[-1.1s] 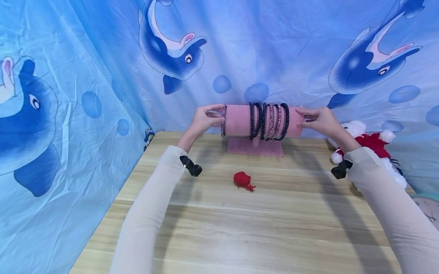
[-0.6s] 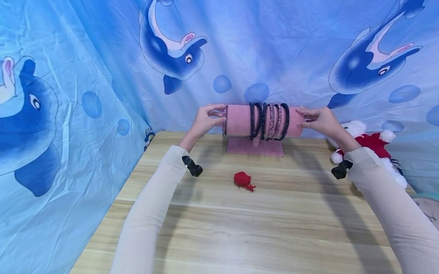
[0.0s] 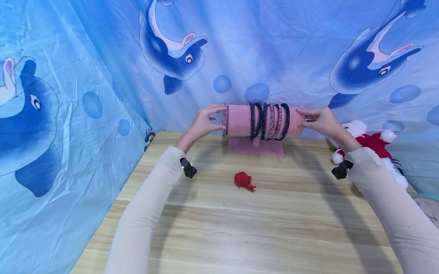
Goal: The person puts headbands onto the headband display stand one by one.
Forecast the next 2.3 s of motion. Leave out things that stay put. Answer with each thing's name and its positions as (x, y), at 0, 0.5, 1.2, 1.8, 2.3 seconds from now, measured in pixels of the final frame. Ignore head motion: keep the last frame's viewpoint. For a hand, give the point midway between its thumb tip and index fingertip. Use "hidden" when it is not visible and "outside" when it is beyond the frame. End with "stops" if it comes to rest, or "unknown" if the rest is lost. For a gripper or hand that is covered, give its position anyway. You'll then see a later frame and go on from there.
thin beaded headband: (226, 120) (229, 120) (237, 120) (245, 120) (246, 119)
left hand: (222, 117) (225, 117) (233, 117) (241, 118) (242, 118)

